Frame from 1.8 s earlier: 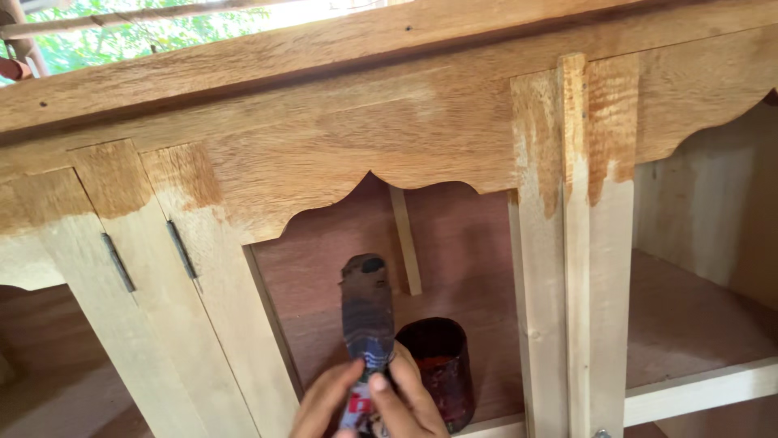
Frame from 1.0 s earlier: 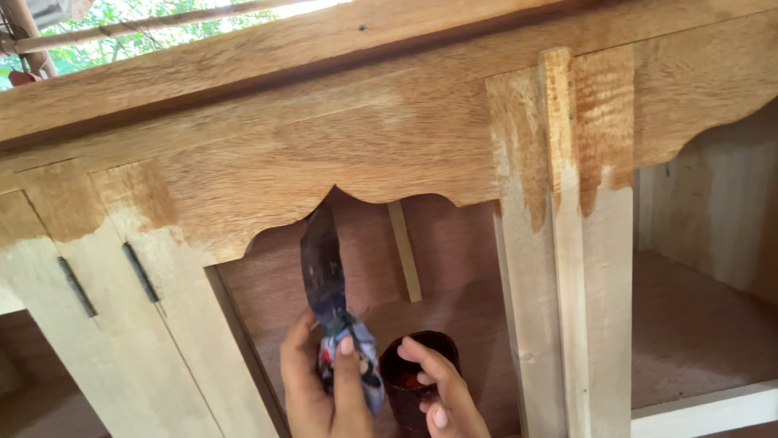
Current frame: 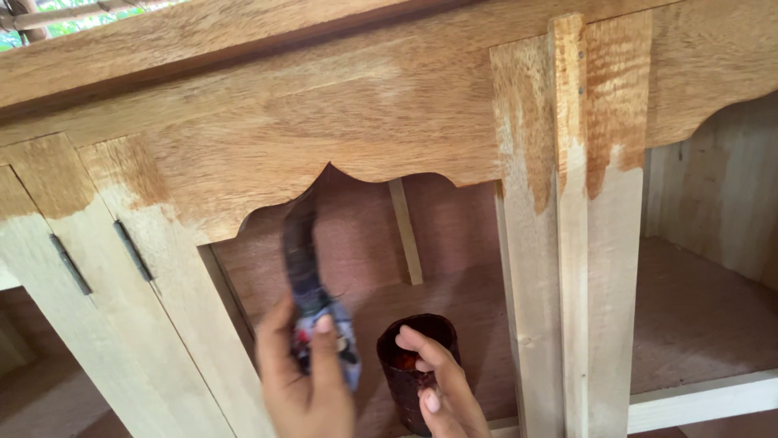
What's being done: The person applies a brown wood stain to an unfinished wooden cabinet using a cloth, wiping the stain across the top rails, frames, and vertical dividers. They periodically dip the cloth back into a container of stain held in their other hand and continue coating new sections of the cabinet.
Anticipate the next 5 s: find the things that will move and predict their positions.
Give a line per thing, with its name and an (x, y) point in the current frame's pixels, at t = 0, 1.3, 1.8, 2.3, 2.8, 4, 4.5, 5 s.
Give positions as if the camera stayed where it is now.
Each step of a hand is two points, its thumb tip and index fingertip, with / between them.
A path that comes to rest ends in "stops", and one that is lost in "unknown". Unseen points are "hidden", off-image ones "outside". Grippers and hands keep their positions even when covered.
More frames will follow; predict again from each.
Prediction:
sock-covered brush: (316, 302) (273, 342) (291, 331) (293, 336) (297, 334) (289, 348) (290, 347) (276, 350)
left hand: (326, 326)/(302, 299) (287, 357)/(257, 332) (307, 360)/(268, 328) (311, 358)/(270, 329) (316, 356)/(275, 326) (296, 362)/(275, 335) (294, 357)/(277, 340) (284, 363)/(261, 348)
right hand: (431, 389)/(413, 338) (424, 406)/(409, 349) (429, 403)/(410, 348) (434, 395)/(419, 343) (434, 395)/(419, 341) (405, 418)/(394, 362) (412, 410)/(401, 360) (412, 416)/(402, 364)

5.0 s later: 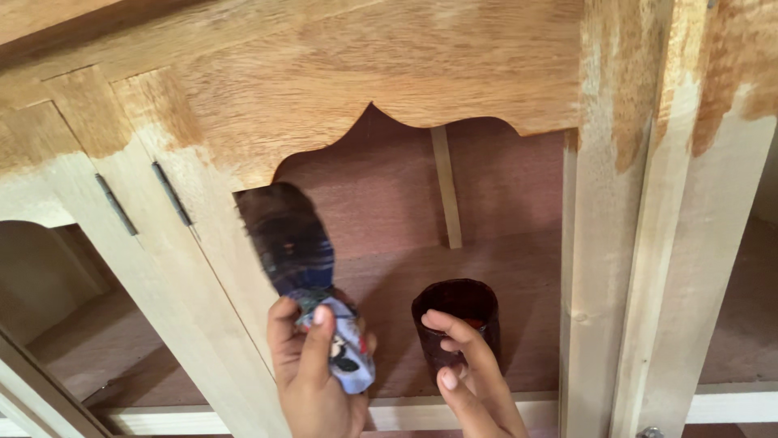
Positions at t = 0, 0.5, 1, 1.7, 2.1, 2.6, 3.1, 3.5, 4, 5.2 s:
sock-covered brush: (311, 296) (300, 304) (311, 311) (301, 290) (271, 299) (274, 304) (275, 296) (390, 329) (410, 337) (129, 237)
left hand: (318, 309)/(298, 292) (308, 311)/(289, 296) (320, 321)/(292, 309) (313, 305)/(290, 292) (280, 311)/(252, 301) (284, 310)/(253, 296) (288, 316)/(264, 301) (392, 333)/(380, 311) (391, 359)/(405, 317) (179, 234)/(167, 225)
right hand: (442, 371)/(435, 321) (430, 368)/(423, 323) (426, 379)/(420, 329) (420, 380)/(412, 331) (425, 380)/(417, 328) (429, 374)/(425, 324) (431, 377)/(429, 327) (428, 369)/(422, 322) (440, 367)/(441, 334) (390, 352)/(381, 308)

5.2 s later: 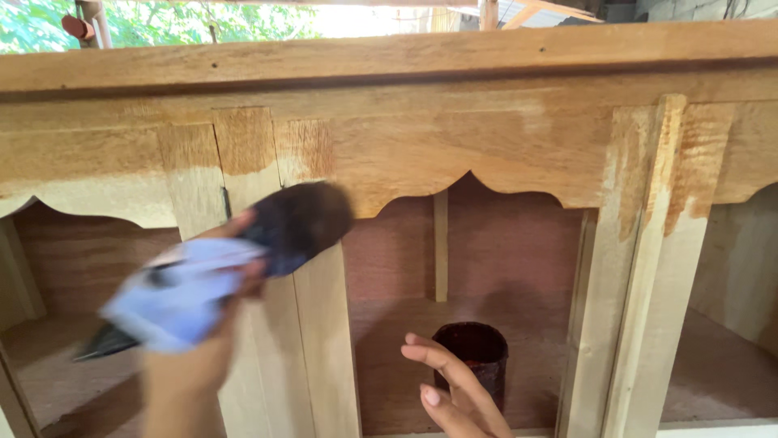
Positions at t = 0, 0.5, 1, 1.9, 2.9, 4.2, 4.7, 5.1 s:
sock-covered brush: (231, 258) (299, 222) (344, 172) (331, 158) (447, 210) (633, 164) (259, 183) (514, 250)
dark red stain container: (474, 365) (474, 365) (474, 365) (474, 365) (474, 365) (474, 365) (479, 371) (489, 378)
left hand: (271, 260)/(266, 251) (327, 231)/(316, 198) (361, 175)/(337, 150) (350, 144)/(331, 134) (464, 265)/(454, 197) (633, 191)/(627, 135) (292, 193)/(252, 148) (538, 256)/(535, 203)
right hand: (422, 390)/(405, 351) (453, 389)/(435, 355) (502, 378)/(484, 349) (508, 325)/(497, 305) (494, 327)/(472, 317) (503, 344)/(511, 325) (441, 388)/(488, 328) (442, 410)/(490, 342)

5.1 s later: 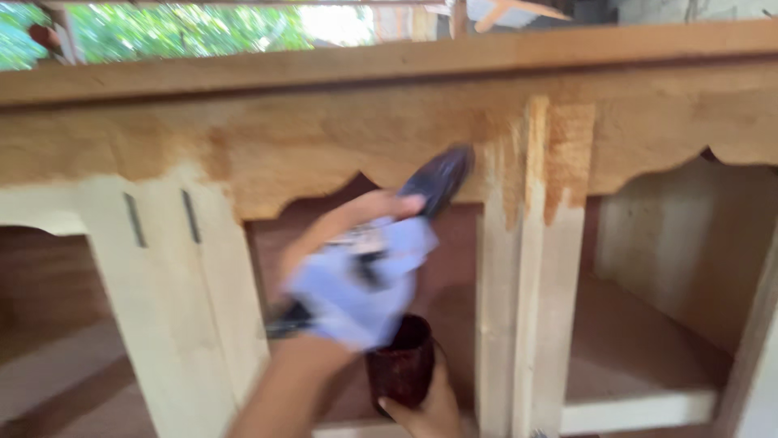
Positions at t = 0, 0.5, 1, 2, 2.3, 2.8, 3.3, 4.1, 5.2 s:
sock-covered brush: (383, 243) (384, 308) (414, 317) (349, 321) (268, 374) outside (2, 437) outside (7, 206)
dark red stain container: (402, 365) (399, 362) (390, 366) outside outside hidden outside outside outside
left hand: (406, 248)/(400, 199) (387, 317)/(384, 304) (419, 336)/(406, 317) (361, 320)/(360, 314) (263, 353)/(268, 352) outside (17, 429)/(21, 413) outside (21, 214)/outside
right hand: (381, 399)/(429, 331) (387, 408)/(425, 341) (384, 390)/(420, 327) (370, 422)/(389, 345) outside/(373, 378) outside outside/(162, 399) (114, 418)/(178, 345) outside/(211, 348)

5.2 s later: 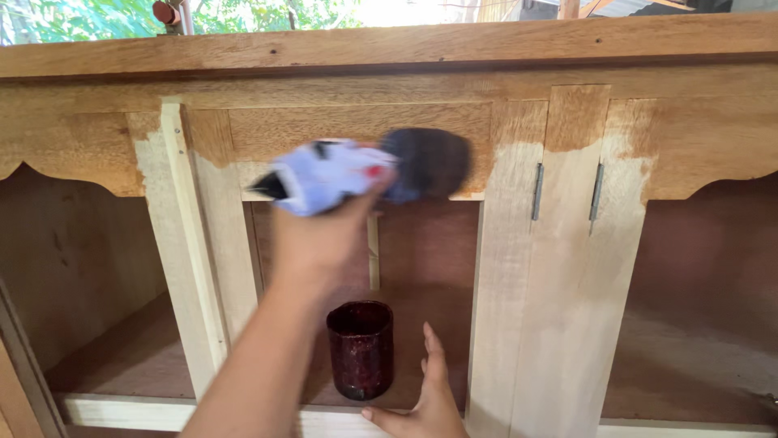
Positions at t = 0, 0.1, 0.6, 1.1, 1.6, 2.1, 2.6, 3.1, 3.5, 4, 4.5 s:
sock-covered brush: (371, 168) (313, 172) (130, 215) (256, 251) (474, 271) (441, 233) (342, 263) (417, 269) (339, 267) (368, 264) (350, 263)
left hand: (386, 177)/(361, 151) (331, 176)/(303, 152) (162, 214)/(102, 191) (300, 269)/(248, 216) (478, 286)/(472, 222) (447, 250)/(436, 204) (366, 249)/(337, 223) (433, 245)/(419, 206) (348, 281)/(324, 261) (366, 267)/(358, 241) (375, 276)/(354, 242)
right hand: (367, 409)/(430, 325) (363, 410)/(427, 324) (358, 403)/(421, 321) (367, 398)/(426, 322) (390, 406)/(444, 329) (398, 412)/(452, 335) (400, 413)/(451, 340) (399, 421)/(444, 349) (432, 409)/(461, 355) (444, 397)/(474, 345) (441, 405)/(475, 350)

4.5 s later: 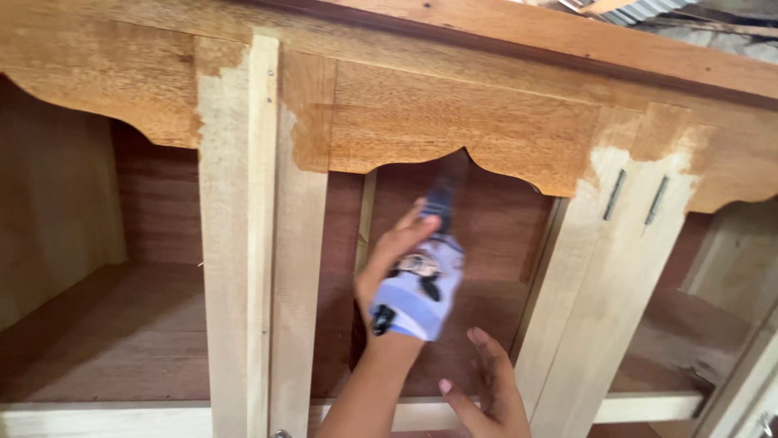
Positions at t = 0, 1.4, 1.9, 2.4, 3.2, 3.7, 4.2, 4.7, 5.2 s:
sock-covered brush: (425, 249) (481, 267) (486, 280) (484, 282) (512, 297) (532, 290) (521, 296) (450, 296) (433, 269)
left hand: (449, 264)/(437, 228) (497, 297)/(497, 248) (493, 289)/(502, 253) (501, 305)/(514, 262) (526, 317)/(543, 268) (528, 314)/(545, 271) (524, 320)/(537, 272) (453, 307)/(462, 272) (432, 271)/(442, 241)
right hand: (450, 389)/(479, 337) (485, 358)/(504, 320) (474, 353)/(497, 312) (456, 356)/(478, 317) (443, 357)/(458, 322) (451, 367)/(465, 334) (452, 369)/(465, 334) (435, 353)/(451, 309) (420, 348)/(432, 304)

